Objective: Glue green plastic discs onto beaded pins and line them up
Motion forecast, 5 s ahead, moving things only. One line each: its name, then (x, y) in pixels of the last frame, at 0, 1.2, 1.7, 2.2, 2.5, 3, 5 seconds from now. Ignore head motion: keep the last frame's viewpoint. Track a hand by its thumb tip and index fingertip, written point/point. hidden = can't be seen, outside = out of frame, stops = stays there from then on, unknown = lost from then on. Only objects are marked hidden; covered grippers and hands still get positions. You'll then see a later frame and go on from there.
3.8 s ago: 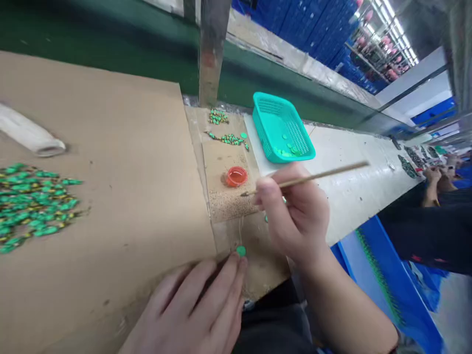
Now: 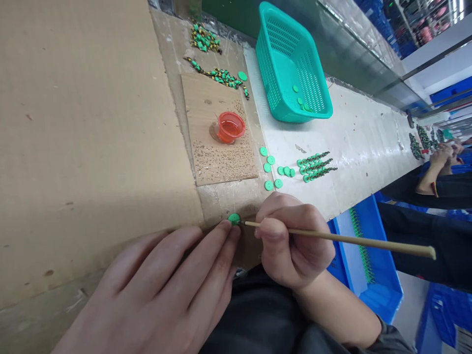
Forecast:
wooden glue applicator stick: (336, 238) (300, 53) (354, 236) (338, 235) (332, 232) (350, 223) (307, 277)
left hand: (219, 286)/(232, 255) (228, 260)/(236, 235) (220, 280)/(239, 245) (213, 287)/(233, 256) (213, 287)/(234, 255) (215, 282)/(234, 250) unknown
right hand: (267, 220)/(263, 245) (244, 57)/(264, 109) (285, 218)/(276, 238) (266, 219)/(264, 238) (263, 219)/(263, 242) (295, 213)/(283, 226) (288, 261)/(263, 259)

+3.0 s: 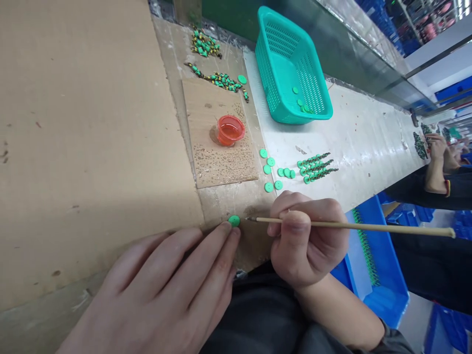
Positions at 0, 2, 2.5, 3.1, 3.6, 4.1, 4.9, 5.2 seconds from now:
wooden glue applicator stick: (347, 226) (306, 280) (282, 271) (324, 237) (310, 193) (310, 192) (303, 202) (301, 203)
green plastic disc: (234, 220) (239, 223) (239, 223) (239, 223) (239, 223) (239, 223) (248, 230) (249, 233)
green and gold beaded pin: hidden hidden hidden (214, 262) (242, 224) (244, 224) (249, 227) (250, 230)
right hand: (293, 217)/(281, 229) (286, 264)/(261, 262) (230, 318)/(266, 312) (321, 233)/(313, 212) (298, 212)/(291, 218) (297, 214)/(292, 218) (263, 228)/(267, 238) (266, 227)/(259, 228)

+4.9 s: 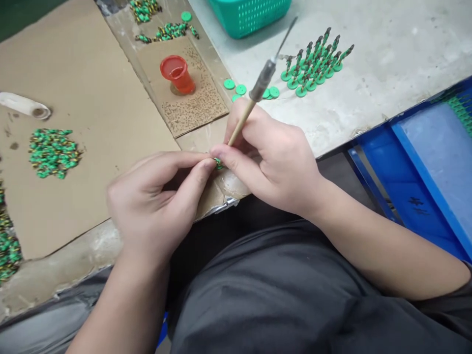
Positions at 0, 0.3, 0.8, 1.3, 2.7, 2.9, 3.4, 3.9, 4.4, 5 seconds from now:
wooden glue applicator stick: (249, 108) (248, 110) (215, 141) (242, 100) (204, 110) (290, 90) (287, 114) (305, 178) (375, 181) (400, 155)
green plastic disc: (219, 164) (219, 166) (219, 164) (219, 162) hidden (219, 162) (204, 175) (293, 107) (360, 56) (339, 77)
green and gold beaded pin: (216, 160) (216, 162) (214, 161) (211, 160) (212, 164) (214, 161) (191, 160) (290, 92) (366, 41) (347, 66)
left hand: (208, 161)/(211, 162) (209, 161)/(213, 164) (205, 162)/(212, 166) (210, 168)/(212, 158) (214, 164)/(215, 165) (210, 168)/(216, 159) (175, 141)/(191, 168) unknown
right hand: (208, 150)/(214, 158) (209, 148)/(205, 151) (202, 154)/(191, 159) (215, 144)/(235, 161) (202, 153)/(220, 167) (232, 127)/(245, 150) (241, 139)/(247, 161) (266, 186)/(265, 199) (344, 185)/(328, 197) (389, 160)/(349, 179)

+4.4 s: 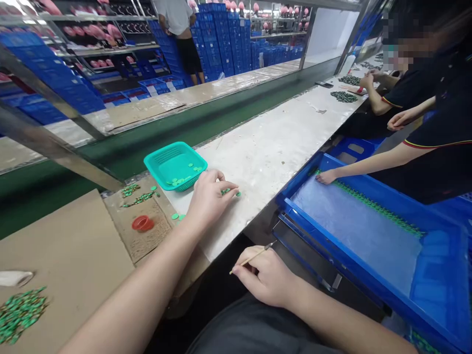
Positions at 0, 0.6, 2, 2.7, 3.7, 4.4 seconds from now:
wooden glue applicator stick: (252, 258) (254, 241) (223, 256) (162, 246) (122, 211) (113, 250)
green plastic disc: (175, 216) (175, 216) hidden (149, 280) hidden (164, 277)
left hand: (233, 188)/(235, 188) (177, 195)/(180, 195) (175, 231)/(166, 239) (145, 285)/(150, 281) unknown
right hand: (232, 269)/(231, 278) (245, 248)/(237, 262) (221, 268)/(209, 276) (165, 241)/(145, 245) (110, 224)/(125, 232) (113, 255)/(117, 263)

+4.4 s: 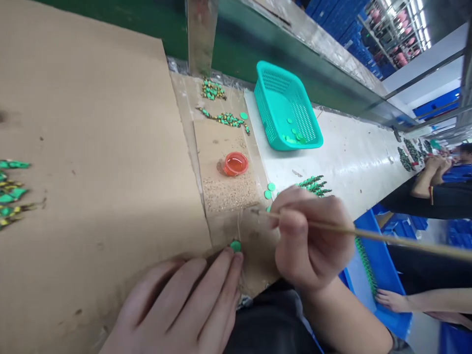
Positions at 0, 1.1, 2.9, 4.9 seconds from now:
wooden glue applicator stick: (361, 233) (325, 293) (309, 129) (367, 159)
left hand: (227, 305)/(237, 271) (225, 316)/(238, 281) (231, 294)/(238, 269) (225, 306)/(242, 271)
right hand: (281, 214)/(276, 228) (263, 263)/(261, 284) (261, 139)/(269, 168) (258, 186)/(266, 183)

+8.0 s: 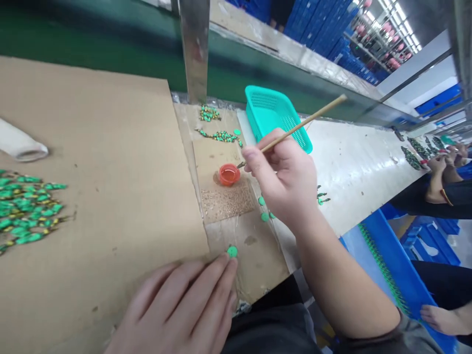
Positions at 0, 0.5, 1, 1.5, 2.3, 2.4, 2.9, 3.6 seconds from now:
wooden glue applicator stick: (293, 131) (265, 133) (320, 158) (315, 258) (313, 254) (314, 253) (313, 240) (306, 247)
right hand: (241, 146)/(251, 165) (228, 150)/(247, 171) (246, 180)/(256, 200) (248, 249)/(254, 272) (243, 251)/(254, 273) (242, 250)/(254, 272) (256, 244)/(259, 260) (247, 252)/(252, 260)

